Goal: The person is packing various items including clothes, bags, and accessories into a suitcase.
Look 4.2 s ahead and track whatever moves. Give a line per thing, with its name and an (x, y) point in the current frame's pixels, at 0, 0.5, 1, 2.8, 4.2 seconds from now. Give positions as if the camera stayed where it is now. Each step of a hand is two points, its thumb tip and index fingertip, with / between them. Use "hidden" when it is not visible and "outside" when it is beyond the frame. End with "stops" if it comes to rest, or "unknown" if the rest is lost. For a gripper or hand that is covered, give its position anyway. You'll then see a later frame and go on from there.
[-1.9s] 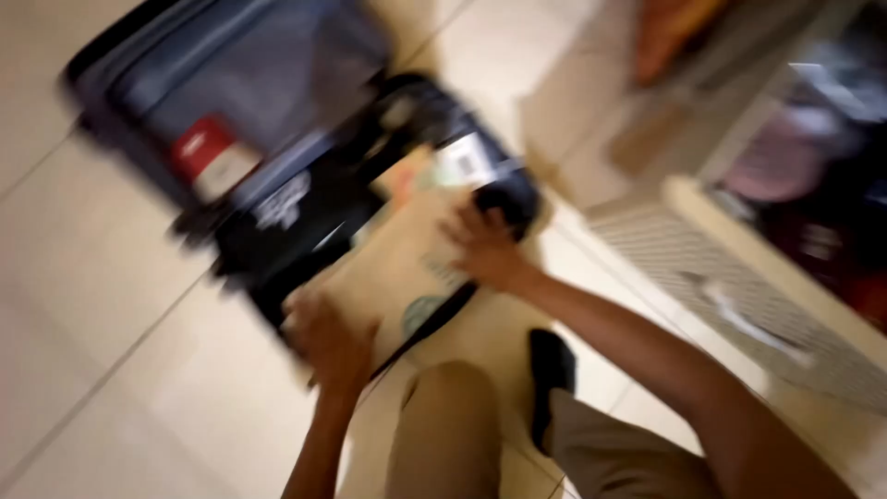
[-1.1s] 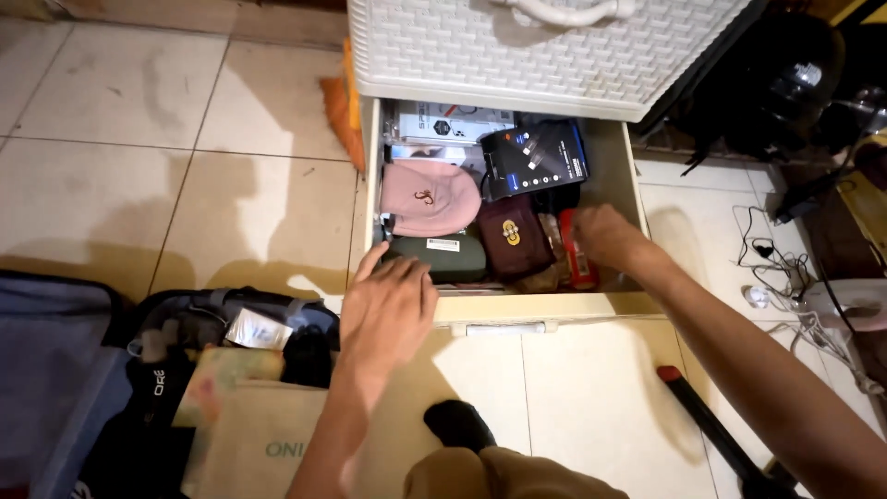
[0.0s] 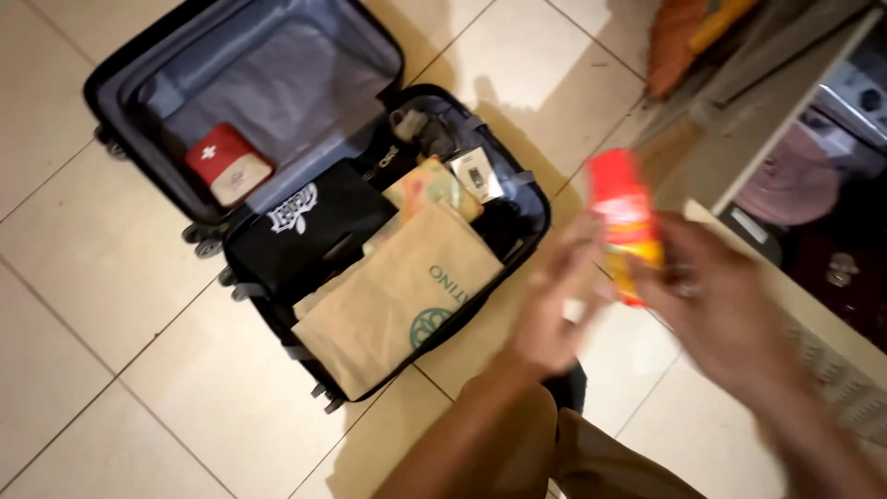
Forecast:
red and yellow bottle: (625, 226) (491, 216) (489, 212) hidden hidden
pink cap: (790, 180) (790, 180) (790, 180) (673, 117) (397, 160)
left hand: (605, 285)/(607, 235) (432, 279)/(435, 251) (452, 259)/(452, 232) (566, 140)/(577, 125) (351, 239)/(346, 214)
right hand: (639, 265)/(646, 223) (493, 231)/(501, 213) (503, 233)/(504, 224) (714, 185)/(653, 146) (407, 150)/(408, 139)

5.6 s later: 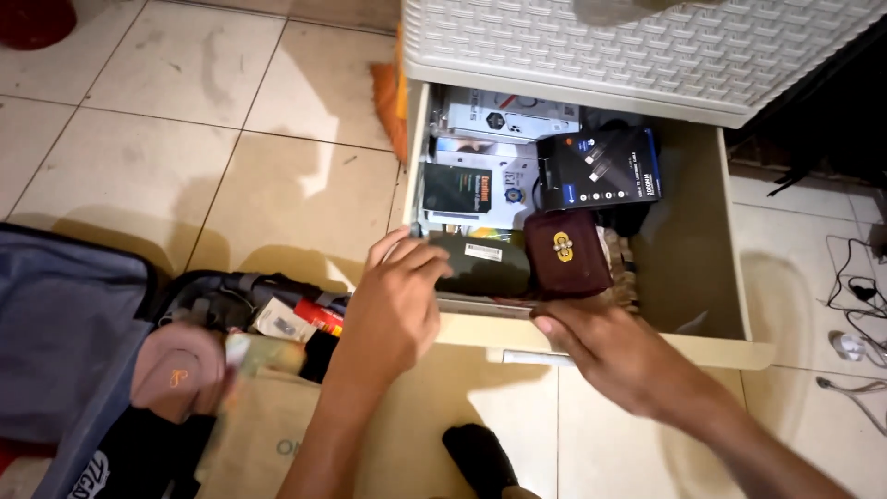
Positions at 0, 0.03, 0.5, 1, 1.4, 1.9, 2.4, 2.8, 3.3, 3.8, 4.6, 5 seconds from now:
pink cap: (179, 371) (179, 371) (179, 371) (179, 371) (179, 371) (178, 367) (292, 317) stops
dark green case: (480, 263) (480, 263) (498, 274) (400, 236) (257, 319) (241, 305) (334, 279) stops
left hand: (428, 289)/(446, 276) (429, 289)/(445, 275) (436, 295)/(444, 281) (357, 381)/(241, 291) (191, 383)/(159, 367) (205, 387)/(189, 355) (240, 332)/(244, 290) (485, 221)/(504, 191) (518, 222)/(524, 200) (523, 231)/(498, 227) (539, 259)/(496, 224) (538, 266)/(488, 239)
right hand: (538, 321)/(536, 312) (540, 315)/(536, 309) (500, 294)/(499, 241) (322, 430)/(324, 319) (230, 378)/(254, 316) (223, 352)/(223, 301) (301, 435)/(302, 375) (632, 268)/(643, 278) (622, 247)/(627, 258) (596, 255)/(605, 266) (590, 249)/(602, 265) (594, 248)/(606, 272)

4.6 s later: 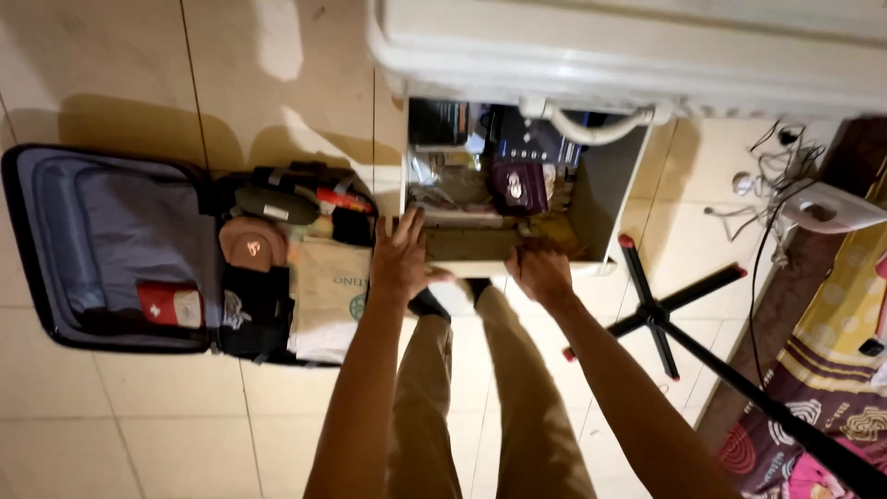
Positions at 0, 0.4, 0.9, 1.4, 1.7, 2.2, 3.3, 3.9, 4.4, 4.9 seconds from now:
white product box: hidden hidden hidden hidden hidden (494, 152) (407, 328) (303, 369) (325, 305) (303, 209)
left hand: (454, 280)/(422, 229) (455, 283)/(416, 240) (441, 274)/(412, 235) (449, 285)/(426, 243) (453, 293)/(426, 252) (461, 295)/(434, 251) (291, 409)/(284, 376) (267, 404)/(251, 399) (301, 348)/(289, 342) (278, 345)/(259, 333)
right hand: (510, 249)/(523, 255) (512, 252)/(524, 264) (493, 259)/(510, 250) (470, 146)/(470, 144) (470, 112)/(474, 111) (503, 163)/(506, 161) (410, 340)/(406, 329) (321, 363)/(339, 332) (331, 292)/(327, 274) (320, 332)/(311, 303)

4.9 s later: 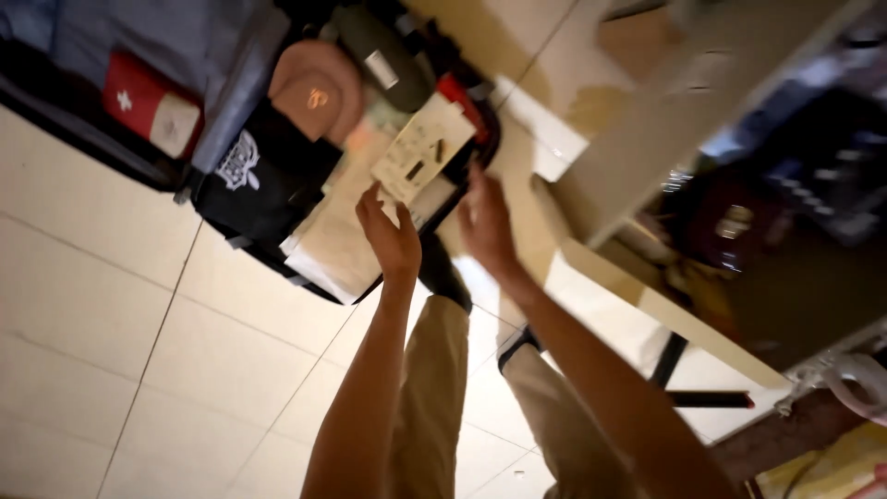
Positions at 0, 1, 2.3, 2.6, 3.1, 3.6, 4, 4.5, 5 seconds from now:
cream woven-front drawer: (714, 222) outside outside stops
tan woven-front drawer: hidden hidden outside outside (703, 23) stops
navy blue cap: hidden hidden outside outside outside outside (287, 99) (243, 135) (239, 95)
left hand: (401, 205)/(381, 184) outside outside outside (825, 2)/outside (514, 141)/(507, 98) (211, 208)/(196, 202) (267, 196)/(218, 181) (378, 43)/(313, 23)
right hand: (465, 202)/(476, 161) (780, 86)/(806, 81) (779, 26)/(765, 35) (742, 82)/(729, 89) (843, 20)/outside outside (267, 91)/(258, 55) (296, 143)/(255, 122) outside

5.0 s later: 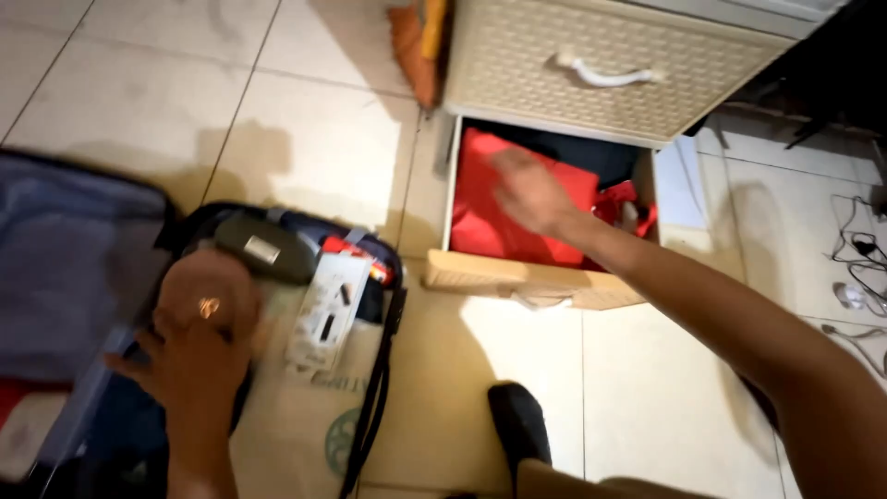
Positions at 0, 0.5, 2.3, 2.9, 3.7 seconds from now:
folded red cloth bag: (520, 201) (521, 185) (305, 203) (277, 375) (249, 346)
left hand: (245, 310)/(190, 313) (526, 141)/(514, 88) (64, 414)/(162, 322) (213, 465)/(214, 451) (292, 348)/(234, 332)
right hand: (500, 193)/(491, 160) (580, 154)/(617, 130) unknown

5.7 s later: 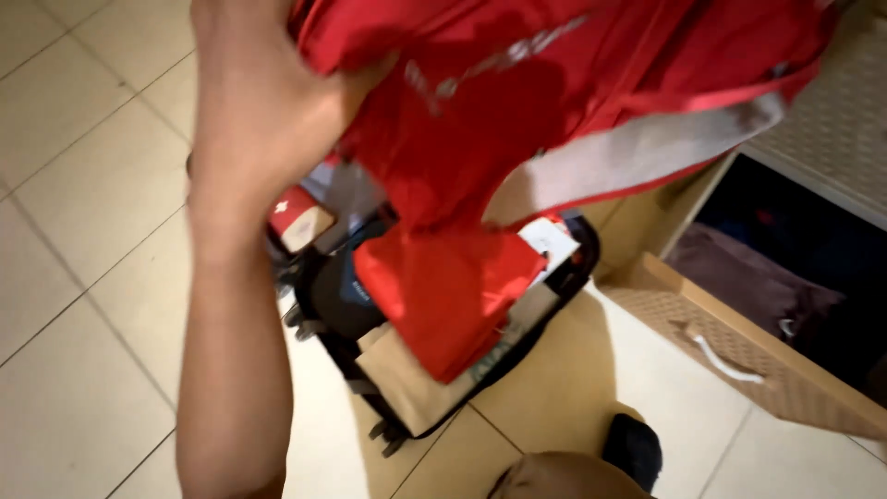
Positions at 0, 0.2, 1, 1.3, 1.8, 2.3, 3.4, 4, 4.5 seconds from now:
red backpack with mesh straps: (554, 90) (503, 172) (433, 295) (441, 286) (442, 285) (438, 288) (452, 303) (478, 320) (464, 316)
left hand: (367, 61)/(358, 12) (325, 182)/(315, 170) (337, 253)/(322, 244) (376, 261)/(345, 241) (421, 311)/(411, 311) (457, 339)/(439, 332) (455, 219)/(453, 212) (486, 355)/(430, 301) (480, 402)/(460, 334)

